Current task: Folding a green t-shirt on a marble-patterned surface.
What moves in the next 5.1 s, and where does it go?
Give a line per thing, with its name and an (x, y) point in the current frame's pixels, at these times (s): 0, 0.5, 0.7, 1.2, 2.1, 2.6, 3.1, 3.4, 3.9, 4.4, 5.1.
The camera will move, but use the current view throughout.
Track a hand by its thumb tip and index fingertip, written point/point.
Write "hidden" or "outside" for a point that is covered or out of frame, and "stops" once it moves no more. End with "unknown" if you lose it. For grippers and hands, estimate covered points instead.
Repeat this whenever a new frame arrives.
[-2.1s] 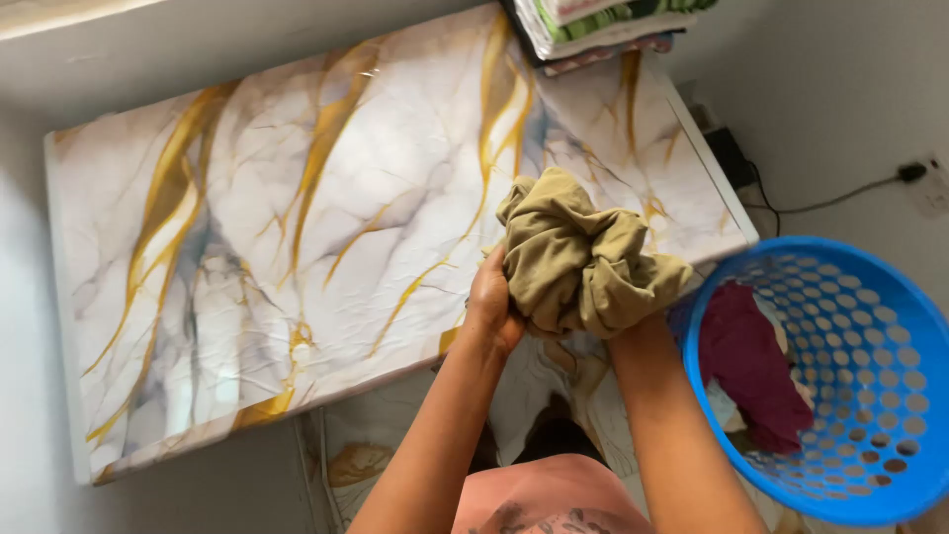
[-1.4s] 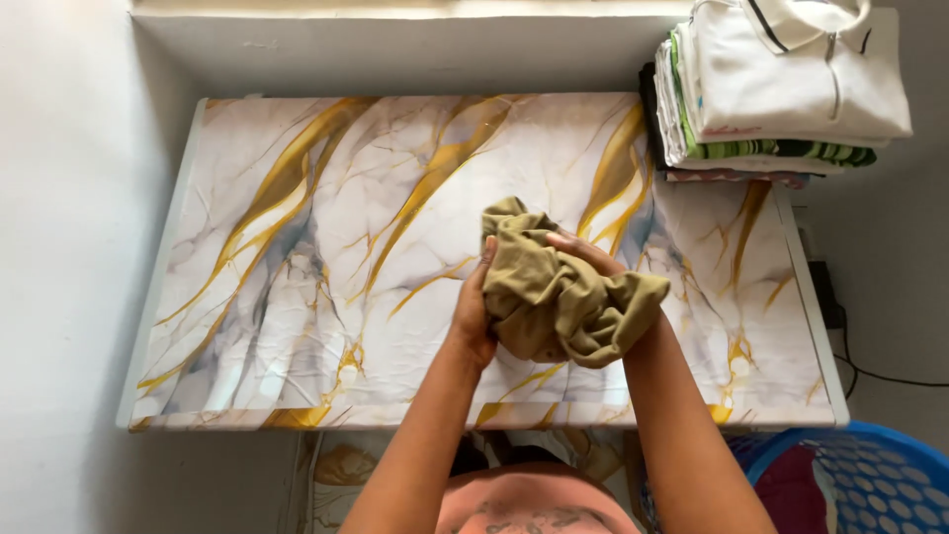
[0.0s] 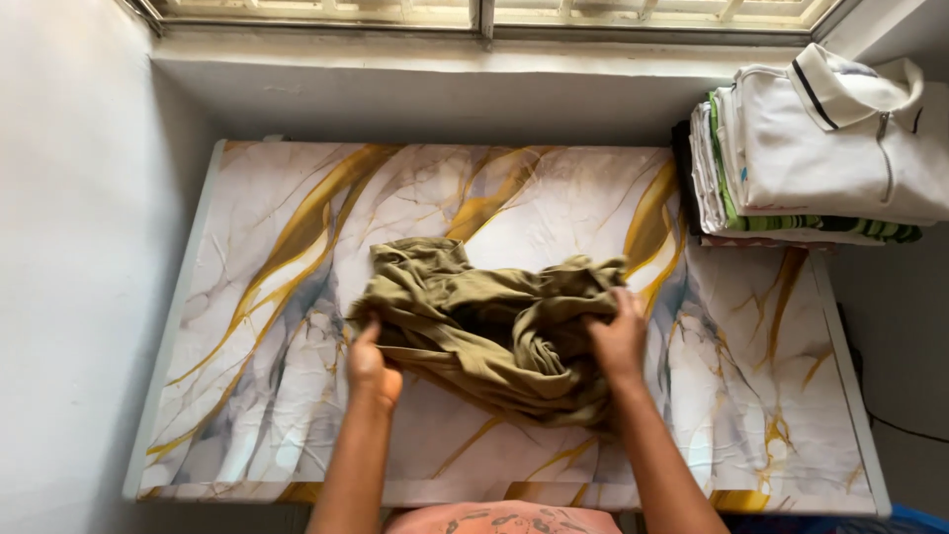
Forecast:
olive green t-shirt: (497, 329) (518, 337) (519, 336) (520, 325) (493, 274) (494, 270) (492, 303) (493, 305) (490, 328) (503, 300) (493, 284)
left hand: (376, 317)/(381, 304) (396, 326)/(350, 284) (410, 365)/(431, 292) (425, 351)/(439, 324) (369, 322)/(360, 335) (408, 334)/(409, 311) (373, 346)/(347, 313) (382, 301)/(345, 267) (414, 282)/(404, 263) (384, 235)/(364, 243) (350, 232)/(335, 217)
right hand: (595, 320)/(611, 292) (652, 340)/(679, 288) (612, 409)/(616, 325) (613, 375)/(627, 339) (599, 310)/(648, 280) (623, 303)/(614, 292) (694, 326)/(695, 315) (644, 310)/(648, 280) (609, 352)/(606, 312) (658, 275)/(656, 280) (694, 258)/(707, 234)

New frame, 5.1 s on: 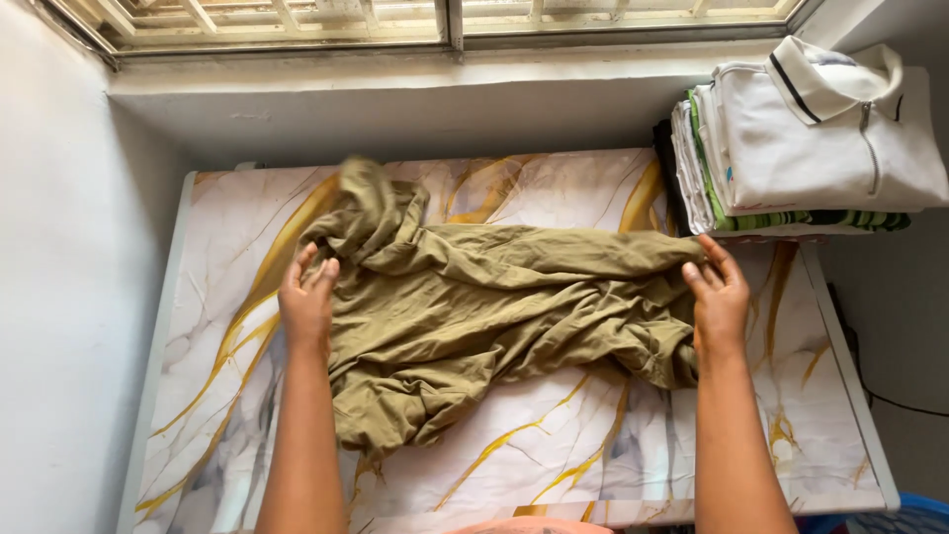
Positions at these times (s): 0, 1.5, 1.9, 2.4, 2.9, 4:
olive green t-shirt: (489, 307) (481, 354) (483, 329) (478, 348) (472, 348) (468, 321)
left hand: (335, 263)/(318, 248) (383, 378)/(369, 370) (397, 347)/(364, 306) (329, 375)/(317, 373) (411, 262)/(383, 247) (291, 253)/(263, 236)
right hand: (694, 265)/(706, 240) (665, 334)/(670, 313) (638, 290)/(658, 257) (698, 259)/(706, 256) (658, 277)/(675, 258) (665, 263)/(680, 240)

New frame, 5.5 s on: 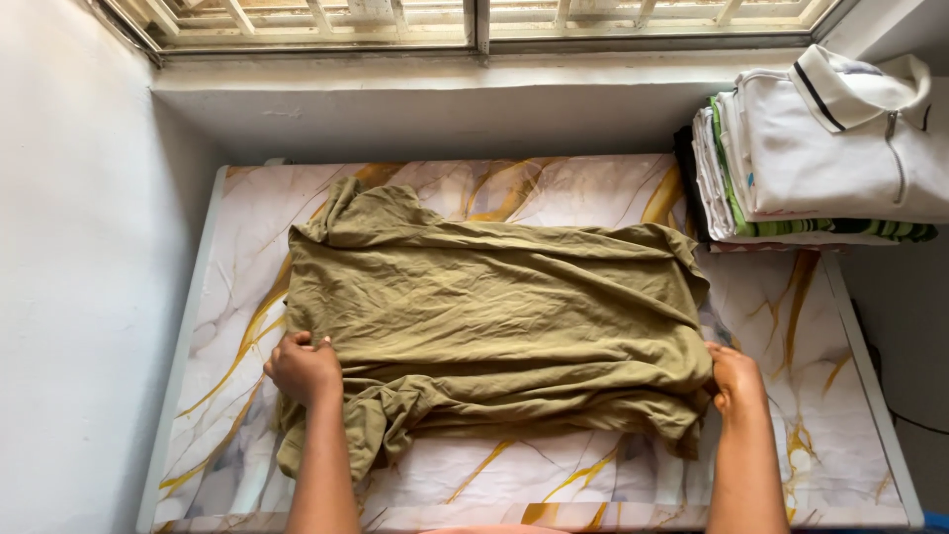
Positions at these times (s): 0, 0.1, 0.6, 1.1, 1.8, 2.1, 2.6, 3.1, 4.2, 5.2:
olive green t-shirt: (492, 326) (491, 328) (491, 327) (481, 324) (483, 336) (487, 331) (483, 320) (487, 305) (477, 312) (473, 319)
left hand: (324, 342)/(308, 339) (326, 341)/(318, 340) (328, 314)/(321, 322) (305, 300)/(291, 309) (263, 304)/(250, 304) (343, 254)/(320, 237) (303, 241)/(297, 226) (290, 209)/(285, 195) (392, 359)/(381, 346) (421, 366)/(395, 329)
right hand: (712, 342)/(700, 339) (689, 342)/(679, 344) (649, 317)/(649, 308) (609, 318)/(642, 327) (685, 329)/(711, 323) (684, 286)/(696, 261) (685, 262)/(676, 243) (686, 210)/(687, 198) (688, 335)/(683, 322) (647, 356)/(660, 346)

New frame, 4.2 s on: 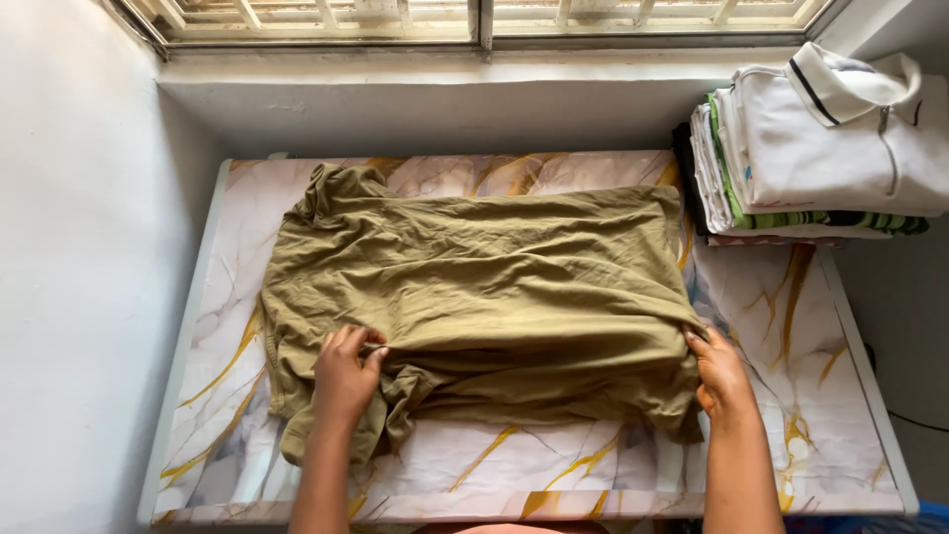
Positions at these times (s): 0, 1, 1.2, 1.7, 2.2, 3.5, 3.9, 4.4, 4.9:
olive green t-shirt: (477, 307) (473, 314) (474, 315) (496, 320) (488, 322) (492, 310) (481, 294) (475, 298) (477, 303)
left hand: (392, 353)/(382, 341) (422, 361)/(395, 324) (425, 365)/(387, 332) (385, 350)/(363, 347) (328, 336)/(302, 326) (358, 226)/(329, 202) (301, 197)/(291, 183) (449, 260)/(441, 230) (368, 274)/(340, 244)
right hand: (687, 330)/(682, 318) (646, 351)/(659, 342) (679, 332)/(679, 328) (722, 327)/(738, 320) (693, 298)/(691, 301) (652, 217)/(643, 187) (646, 183)/(653, 171) (521, 246)/(521, 221) (599, 264)/(621, 235)

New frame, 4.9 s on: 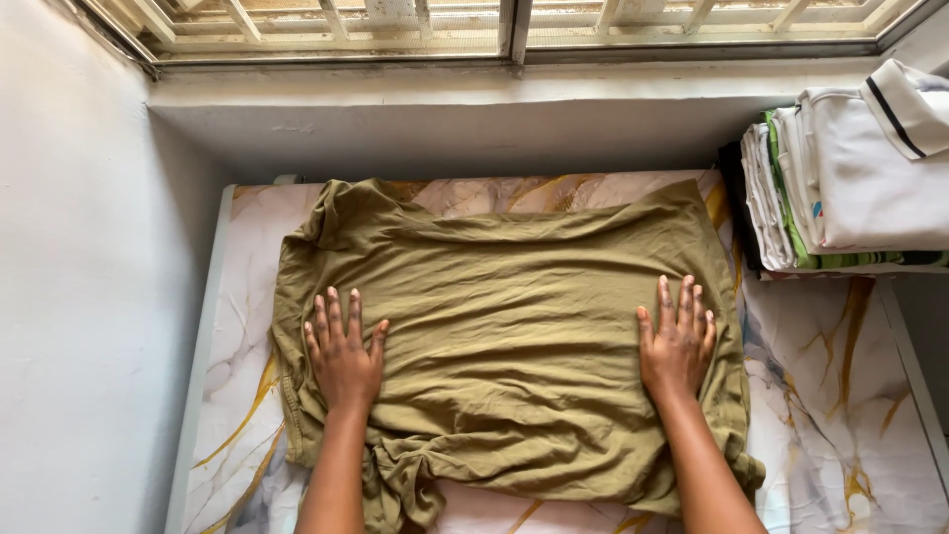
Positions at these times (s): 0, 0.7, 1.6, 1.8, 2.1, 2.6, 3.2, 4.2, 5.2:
olive green t-shirt: (507, 356) (513, 349) (511, 331) (509, 333) (511, 334) (505, 321) (502, 332) (507, 350) (504, 347)
left hand: (385, 324)/(353, 290) (414, 231)/(430, 215) (423, 194)/(422, 189) (424, 196)/(422, 189) (420, 203)/(422, 193) (416, 194)/(409, 177) (454, 346)/(439, 328) (421, 365)/(415, 359) (409, 355)/(404, 353)
right hand: (641, 311)/(666, 278) (643, 237)/(634, 212) (689, 185)/(675, 173) (673, 191)/(685, 189) (678, 210)/(691, 189) (696, 171)/(699, 146) (704, 307)/(735, 303) (731, 333)/(742, 344) (715, 285)/(719, 271)

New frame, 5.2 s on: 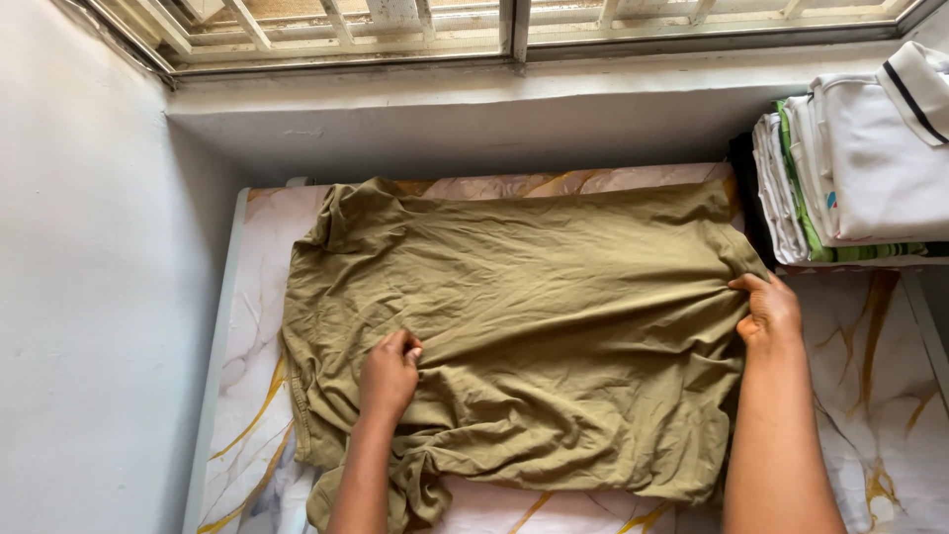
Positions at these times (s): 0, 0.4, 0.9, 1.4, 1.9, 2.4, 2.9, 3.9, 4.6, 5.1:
olive green t-shirt: (512, 341) (513, 340) (516, 336) (515, 335) (510, 340) (520, 341) (523, 342) (519, 328) (534, 314) (516, 357)
left hand: (417, 349)/(411, 347) (380, 339)/(376, 337) (328, 318)/(319, 320) (319, 311)/(304, 313) (455, 383)/(433, 371) (435, 407)/(424, 403) (538, 338)/(535, 311) (444, 240)/(476, 206) (353, 190)/(357, 182) (367, 337)/(354, 315)
right hand: (730, 277)/(736, 264) (765, 264)/(751, 259) (759, 276)/(742, 279) (760, 273)/(749, 275) (733, 348)/(734, 351) (744, 358)/(787, 354) (669, 320)/(689, 291) (656, 222)/(617, 183) (750, 185)/(740, 173) (749, 311)/(743, 294)

